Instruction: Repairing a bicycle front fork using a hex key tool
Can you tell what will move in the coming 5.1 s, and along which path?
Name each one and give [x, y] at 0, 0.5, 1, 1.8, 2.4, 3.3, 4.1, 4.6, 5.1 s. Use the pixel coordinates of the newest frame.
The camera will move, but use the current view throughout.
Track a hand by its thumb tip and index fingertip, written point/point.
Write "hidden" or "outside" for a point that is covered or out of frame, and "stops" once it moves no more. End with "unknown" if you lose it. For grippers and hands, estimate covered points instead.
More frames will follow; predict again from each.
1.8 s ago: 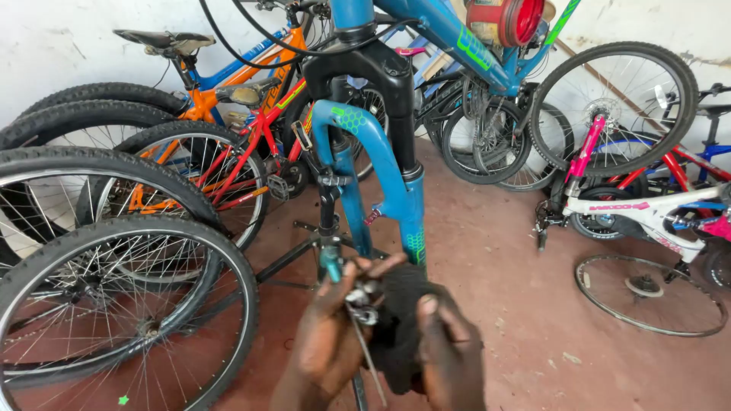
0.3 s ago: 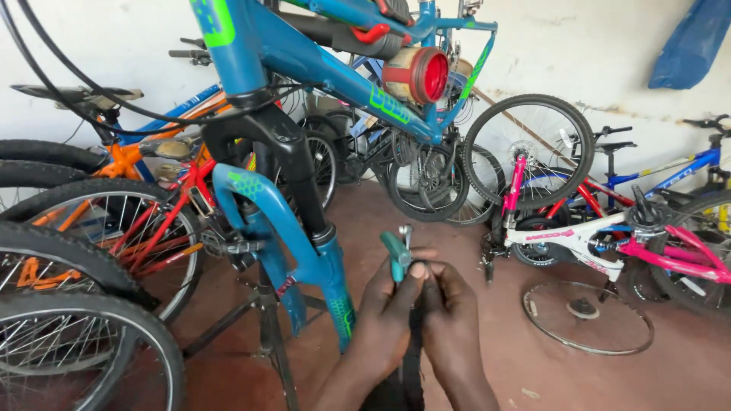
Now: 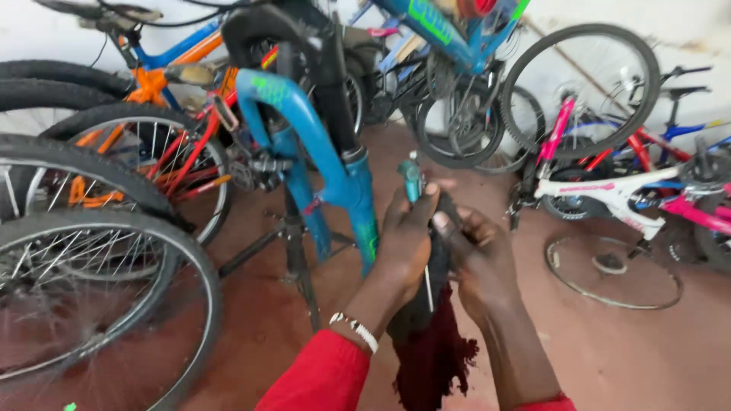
teal T-handle hex key: [415, 201] [400, 201] [405, 211] [411, 216] [412, 215] [416, 226] [421, 230] [431, 234] [428, 231]
black and silver brake arm: [420, 183] [406, 180] [432, 215] [435, 220] [434, 216] [443, 227] [452, 221] [461, 230] [457, 224]
black and maroon rag: [432, 320] [408, 301] [433, 291] [441, 293] [436, 330] [434, 333] [431, 322] [442, 319] [435, 334]
left hand: [427, 192]/[444, 189] [406, 188]/[422, 190] [429, 187]/[445, 193] [434, 193]/[448, 187] [435, 193]/[451, 190] [436, 206]/[449, 208] [448, 216]/[446, 211] [462, 223]/[470, 217] [455, 218]/[463, 213]
right hand: [425, 213]/[426, 217] [416, 233]/[413, 225] [472, 203]/[457, 219] [491, 213]/[490, 215] [429, 247]/[436, 222] [442, 247]/[457, 231] [461, 242]/[481, 218] [497, 239]/[499, 253] [513, 232]/[495, 236]

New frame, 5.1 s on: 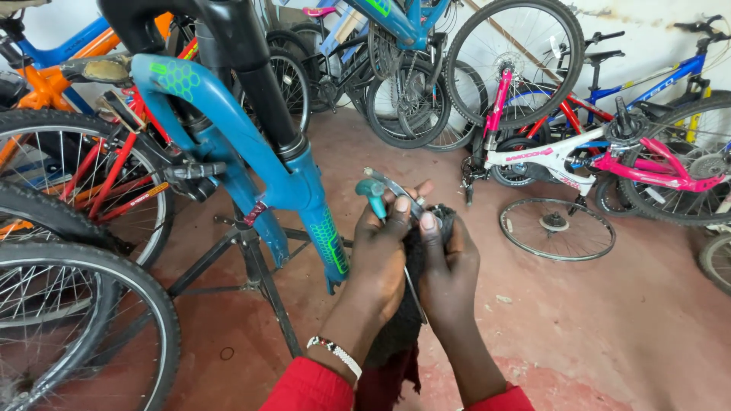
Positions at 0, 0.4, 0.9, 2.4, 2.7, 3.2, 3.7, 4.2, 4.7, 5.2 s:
teal T-handle hex key: [382, 215] [379, 216] [368, 202] [406, 226] [391, 218] [373, 215] [391, 225] [387, 214] [379, 215] [395, 222]
black and silver brake arm: [411, 203] [408, 211] [391, 193] [433, 233] [430, 240] [409, 234] [431, 240] [414, 218] [403, 206] [414, 222]
black and maroon rag: [402, 320] [437, 284] [389, 299] [434, 307] [438, 301] [433, 307] [415, 309] [432, 291] [411, 320] [426, 312]
left hand: [408, 197]/[416, 191] [401, 197]/[408, 192] [380, 180]/[390, 166] [430, 202]/[450, 195] [415, 203]/[429, 203] [387, 200]/[396, 213] [420, 217]/[410, 227] [399, 207]/[399, 201] [415, 210]/[405, 208] [422, 214]/[415, 210]
right hand: [467, 205]/[450, 211] [515, 185]/[489, 193] [381, 234]/[402, 202] [461, 228]/[445, 239] [478, 211]/[457, 227] [427, 236]/[424, 210] [454, 230]/[436, 258] [420, 231]/[423, 205] [404, 241]/[405, 225] [420, 249]/[435, 220]

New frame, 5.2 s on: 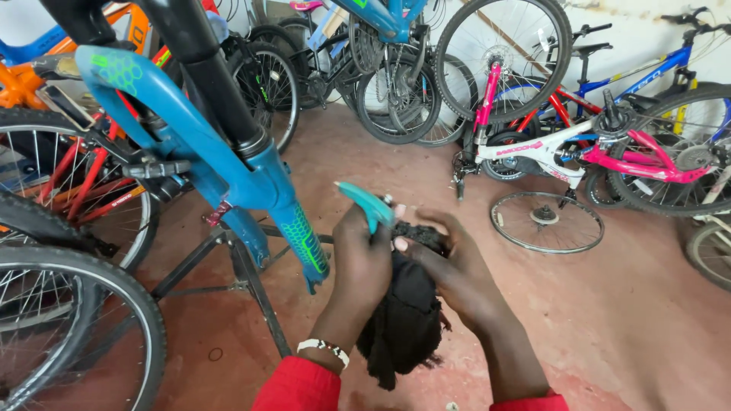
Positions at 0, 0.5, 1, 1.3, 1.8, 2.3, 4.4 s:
teal T-handle hex key: [372, 217] [387, 229] [381, 232] [370, 220] [397, 225] [370, 212] outside
black and silver brake arm: [392, 217] [406, 214] [404, 217] [391, 208] [387, 201] [383, 193] [77, 303]
black and maroon rag: [405, 308] [401, 310] [412, 310] [408, 290] [415, 291] [393, 294] hidden
left hand: [400, 208]/[393, 204] [419, 215]/[417, 211] [410, 215]/[423, 212] [394, 203]/[400, 206] [390, 243]/[403, 208] [388, 206]/[395, 178] outside/[49, 217]
right hand: [398, 244]/[415, 215] [431, 218]/[424, 239] [451, 216]/[451, 237] [402, 220]/[420, 198] [438, 203]/[439, 206] [411, 229]/[417, 225] [480, 303]/[472, 253]

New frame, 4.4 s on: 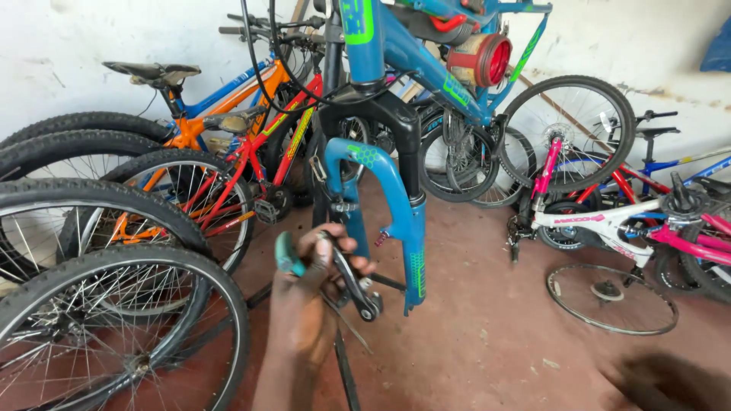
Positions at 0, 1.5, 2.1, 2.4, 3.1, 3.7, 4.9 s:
teal T-handle hex key: [304, 274] [336, 253] [338, 273] [432, 289] [418, 397] outside [433, 328]
black and silver brake arm: [352, 283] [473, 235] [469, 228] [472, 272] [435, 407] outside [459, 339]
red folding hex key set: hidden hidden hidden hidden outside outside [489, 339]
blue and black suspension fork: [375, 183] [375, 179] [398, 196] stops
left hand: [328, 240]/[340, 235] [357, 249]/[363, 239] [351, 257]/[341, 255] [465, 279]/[447, 253] [429, 386]/[433, 402] outside [448, 317]/[455, 322]
right hand: [596, 308]/[585, 285] [486, 224]/[479, 255] [483, 216]/[485, 245] [466, 258]/[483, 284] [448, 392]/outside outside [507, 319]/[490, 331]

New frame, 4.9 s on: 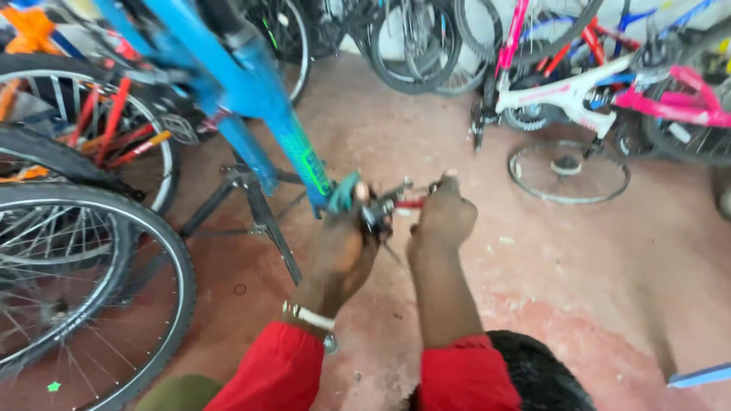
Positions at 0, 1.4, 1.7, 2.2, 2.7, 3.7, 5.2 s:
teal T-handle hex key: [347, 200] [272, 205] [290, 198] [317, 211] [273, 209] [201, 165] [281, 192]
black and silver brake arm: [382, 208] [316, 205] [331, 212] [361, 218] [310, 204] [264, 211] [312, 225]
red folding hex key set: [416, 201] [346, 235] [365, 228] [363, 248] [428, 245] [358, 329] [330, 288]
left hand: [366, 183]/[376, 187] [297, 192]/[318, 165] [310, 192]/[344, 159] [337, 195]/[364, 176] [286, 192]/[289, 173] [235, 165]/[279, 178] [310, 181]/[321, 193]
right hand: [448, 173]/[427, 192] [350, 226]/[345, 207] [381, 208]/[371, 200] [393, 177]/[368, 201] [451, 158]/[435, 204] [343, 222]/[372, 272] [355, 241]/[365, 284]

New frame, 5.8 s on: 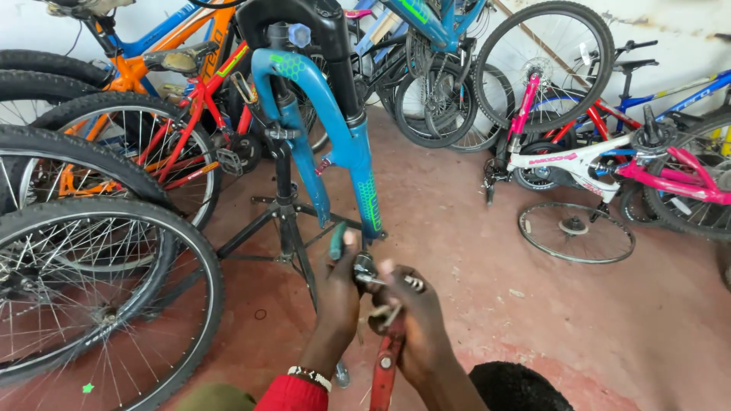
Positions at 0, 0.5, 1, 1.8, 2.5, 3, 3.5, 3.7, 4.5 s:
teal T-handle hex key: [337, 245] [367, 244] [372, 256] [326, 256] [502, 385] [504, 376] [410, 281] [361, 213] [299, 127]
black and silver brake arm: [364, 269] [383, 269] [403, 268] [350, 258] outside [536, 409] [437, 268] [393, 208] [352, 159]
red folding hex key set: [389, 337] [416, 364] [407, 361] [381, 293] outside outside outside hidden hidden
left hand: [352, 231]/[353, 267] [410, 274]/[378, 260] [392, 253]/[394, 262] [342, 230]/[336, 270] [536, 410]/outside [534, 381]/[534, 407] [419, 260]/[447, 261] [374, 186]/[413, 206] [316, 130]/[327, 141]
right hand: [384, 265]/[391, 277] [405, 267]/[402, 299] [419, 261]/[413, 291] [354, 283]/[384, 290] [612, 374]/[572, 391] [659, 397]/outside [614, 319]/[599, 296] [414, 215]/[401, 201] [366, 164]/[370, 135]

